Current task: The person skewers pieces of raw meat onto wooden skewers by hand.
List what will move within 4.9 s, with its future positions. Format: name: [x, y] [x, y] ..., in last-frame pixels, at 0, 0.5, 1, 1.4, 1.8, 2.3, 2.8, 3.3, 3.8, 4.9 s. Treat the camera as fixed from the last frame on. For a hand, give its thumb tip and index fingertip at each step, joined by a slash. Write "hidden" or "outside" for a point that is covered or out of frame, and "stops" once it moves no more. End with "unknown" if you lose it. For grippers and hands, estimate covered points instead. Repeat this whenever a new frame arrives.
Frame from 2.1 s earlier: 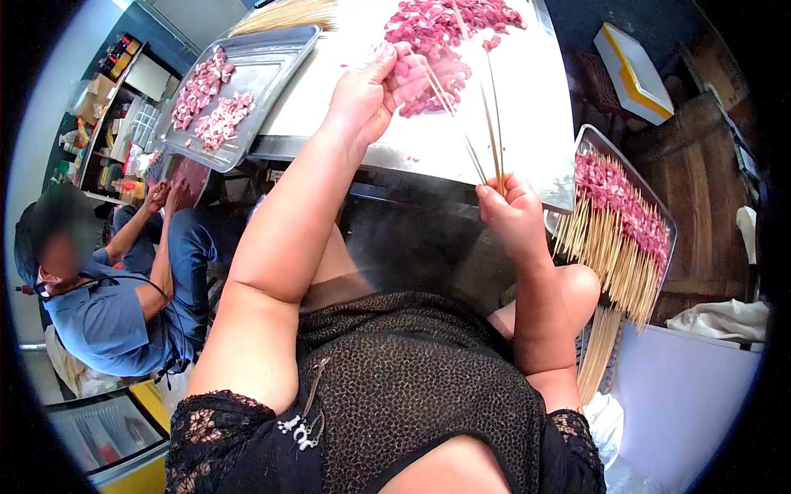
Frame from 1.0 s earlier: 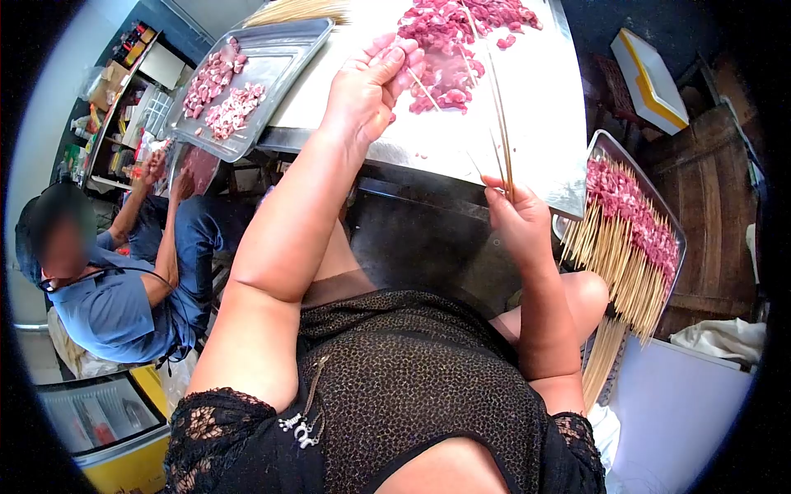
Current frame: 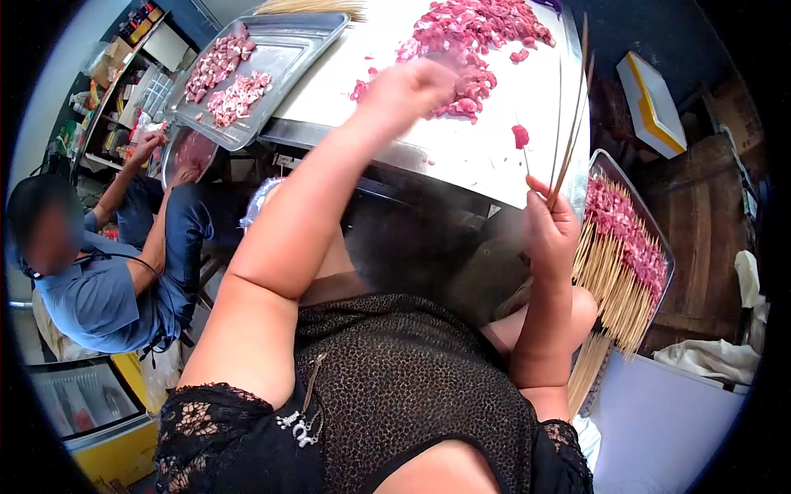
bunch of wooden skewers: [573, 123] [572, 126] [567, 126] [551, 126] [545, 125] [545, 123] [545, 127] [511, 132] [517, 126] [510, 121]
wooden skewer: [518, 121] [520, 119] [516, 123] [500, 124] [495, 124] [495, 122] [492, 126] [457, 128] stops
red meat piece: [520, 136] [522, 133] [520, 136] [505, 138] [501, 137] [500, 136] [498, 140] [468, 151] stops
pink fatty meat piece: hidden hidden [429, 79] [389, 36] [362, 24] [409, 52] [386, 80] [416, 44] [425, 51] [424, 59]
left hand: [443, 95]/[450, 89] [456, 88]/[445, 81] [422, 92]/[422, 87] [381, 41]/[392, 35] [355, 30]/[365, 28] [396, 60]/[412, 40] [388, 81]/[379, 112] [405, 42]/[423, 43] [418, 51]/[435, 55] [426, 60]/[443, 61]
right hand: [533, 196]/[528, 180] [532, 193]/[529, 176] [533, 196]/[529, 178] [522, 198]/[519, 181] [518, 197]/[515, 180] [520, 196]/[514, 180] [519, 200]/[514, 184] [493, 206]/[488, 188] [498, 202]/[494, 186] [501, 204]/[497, 189]

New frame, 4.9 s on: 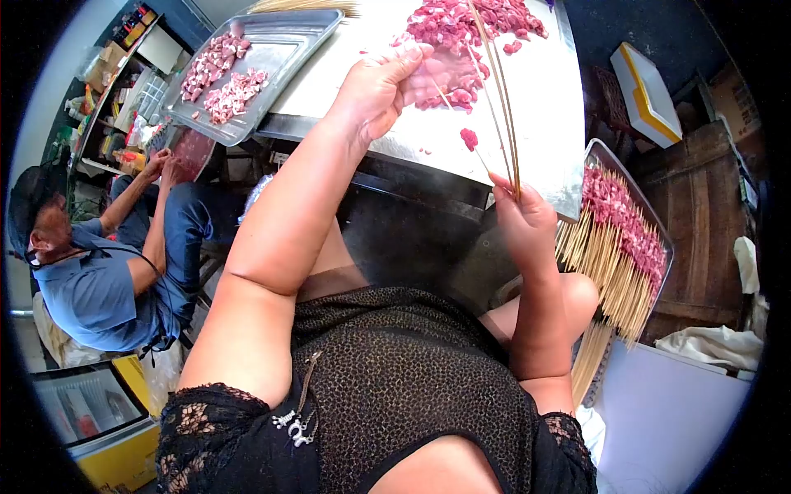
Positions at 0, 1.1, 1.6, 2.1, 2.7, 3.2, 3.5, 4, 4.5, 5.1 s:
bunch of wooden skewers: [504, 109] [477, 109] [489, 108] [501, 106] [518, 107] [526, 104] [543, 97] [543, 102] [518, 105] [518, 104]
wooden skewer: [457, 120] [454, 115] [453, 115] [452, 116] [449, 117] [462, 107] [472, 105] [470, 117] [454, 117] [454, 117]
red meat piece: [468, 140] [465, 132] [464, 133] [464, 133] [455, 132] [465, 115] [478, 116] [476, 129] [463, 131] [461, 129]
pink fatty meat piece: [418, 49] [410, 48] [403, 39] [406, 45] [424, 50] [452, 70] hidden hidden hidden hidden
left hand: [420, 50]/[436, 52] [419, 51]/[431, 58] [394, 42]/[412, 42] [406, 50]/[423, 52] [421, 54]/[439, 52] [449, 74]/[465, 76] [423, 60]/[448, 64] [388, 40]/[404, 39] [399, 41]/[414, 38] [409, 51]/[429, 50]

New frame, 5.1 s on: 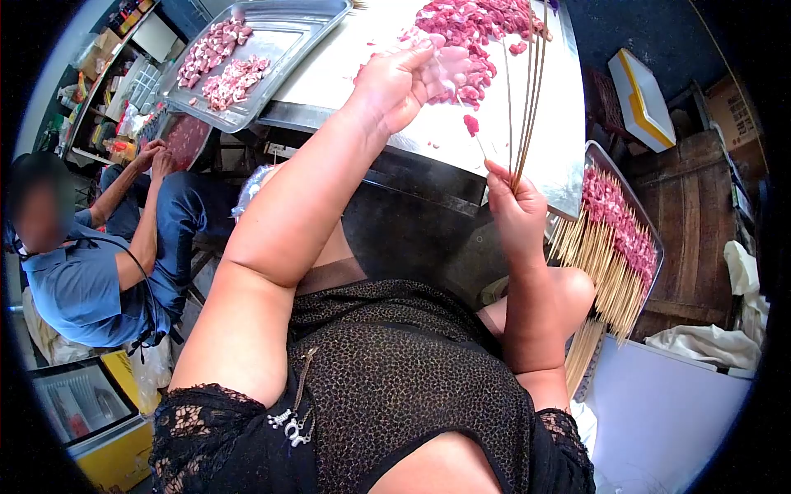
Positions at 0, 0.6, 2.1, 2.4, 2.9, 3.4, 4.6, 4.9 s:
bunch of wooden skewers: [528, 104] [545, 98] [524, 103] [519, 105] [514, 104] [524, 106] [522, 105] [517, 106]
pink meat strip: hidden hidden [388, 32] [394, 30] [399, 38] [422, 44] [413, 37] [412, 38]
left hand: [426, 44]/[446, 45] [452, 60]/[464, 54] [426, 43]/[422, 36] [425, 51]/[429, 46] [424, 47]/[433, 44] [441, 59]/[449, 52] [410, 35]/[428, 36] [405, 36]/[423, 40]

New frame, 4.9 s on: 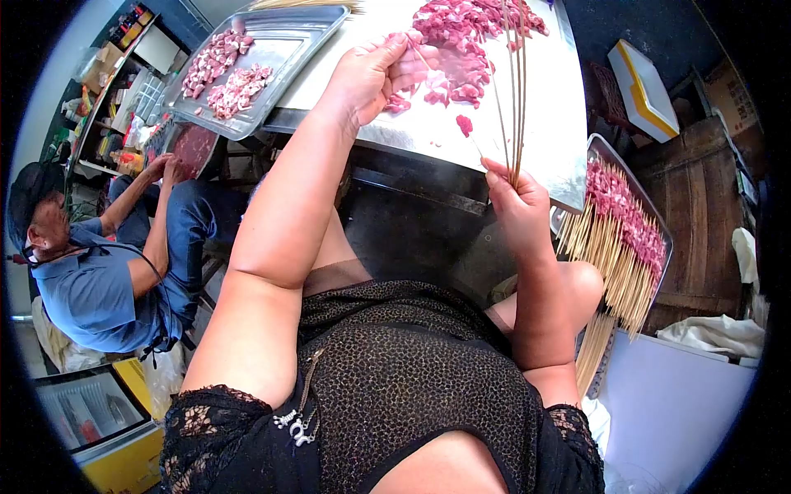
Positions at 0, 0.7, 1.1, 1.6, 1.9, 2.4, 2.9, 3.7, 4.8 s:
bunch of wooden skewers: [515, 101] [520, 98] [523, 93] [513, 99] [541, 97] [570, 102] [562, 103] [543, 99] [507, 100]
wooden skewer: [454, 109] [459, 109] [460, 103] [459, 106] [482, 104] [510, 101] [503, 100] [481, 105] [458, 110]
red meat piece: [463, 125] [468, 124] [466, 115] [479, 115] [486, 116] [513, 113] [506, 115] [488, 121] [467, 123]
pink meat strip: [408, 40] [424, 49] [448, 69] [453, 80] [473, 82] [506, 88] [500, 92] [478, 100] [456, 106]
red meat strip: hidden hidden hidden hidden hidden hidden [422, 55] [405, 35] [428, 46]
left hand: [401, 38]/[419, 41] [416, 48]/[434, 52] [445, 66]/[463, 70] [461, 67]/[475, 75] [469, 57]/[478, 66] [409, 77]/[406, 70] [425, 64]/[425, 56] [404, 37]/[417, 36] [421, 45]/[440, 48]
right hand: [491, 178]/[484, 163] [496, 174]/[488, 161] [490, 168]/[480, 155] [478, 167]/[468, 154] [499, 163]/[492, 150] [521, 162]/[514, 148] [518, 163]/[511, 147] [505, 169]/[497, 155] [487, 168]/[481, 156]

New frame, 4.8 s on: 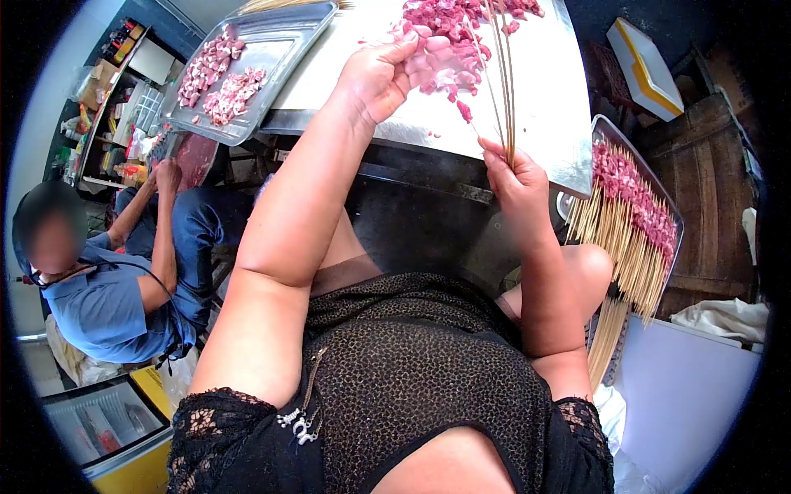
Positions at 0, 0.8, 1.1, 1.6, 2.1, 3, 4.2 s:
bunch of wooden skewers: [504, 84] [488, 79] [538, 76] [509, 90] [575, 107] [455, 74] [474, 61]
wooden skewer: [455, 98] [449, 97] [476, 86] [458, 106] [550, 126] stops
red meat piece: [465, 111] [474, 96] [478, 90] [517, 108] [551, 127] stops
pink meat strip: [452, 94] hidden hidden hidden [543, 108] stops
red meat strip: [419, 35] [430, 40] [454, 49] [495, 66] [534, 88] stops
red meat piece: hidden hidden hidden hidden [382, 21] [390, 22] [421, 50]
left hand: [410, 34]/[430, 36] [413, 29]/[438, 39] [386, 25]/[445, 37] [422, 38]/[446, 57] [373, 25]/[377, 19] [378, 23]/[392, 24] [419, 39]/[424, 32]
right hand: [488, 156]/[481, 144] [468, 164]/[460, 148] [493, 162]/[487, 145] [478, 172]/[472, 155] [590, 179]/[591, 172] [482, 146]/[473, 138] [468, 143]/[466, 136]

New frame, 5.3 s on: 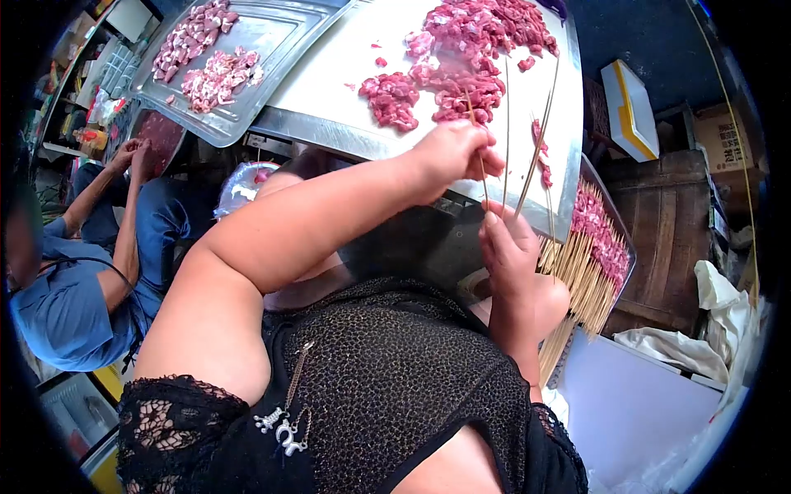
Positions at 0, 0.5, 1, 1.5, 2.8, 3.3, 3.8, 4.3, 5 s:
bunch of wooden skewers: [513, 146] [536, 139] [502, 130] [495, 127] [505, 128] [506, 121] [494, 129] [496, 127] [514, 130]
red meat piece: [480, 154] [505, 162] [476, 158] [472, 157] [480, 160] [482, 150] [471, 153] [475, 150] [483, 148]
pale pink meat piece: [420, 47] [424, 44] [427, 50] [444, 53] [469, 75] [468, 75] [442, 58] [454, 65] [494, 84]
left hand: [489, 134]/[496, 144] [420, 65]/[416, 59] [424, 51]/[427, 55] [431, 51]/[435, 51] [459, 74]/[475, 83] [465, 71]/[481, 81] [440, 56]/[453, 56] [444, 65]/[460, 65] [478, 78]/[496, 84]
right hand: [490, 217]/[486, 204] [508, 201]/[504, 189] [489, 196]/[484, 186] [483, 197]/[476, 186] [491, 199]/[483, 188] [491, 191]/[491, 179] [488, 209]/[483, 198] stops

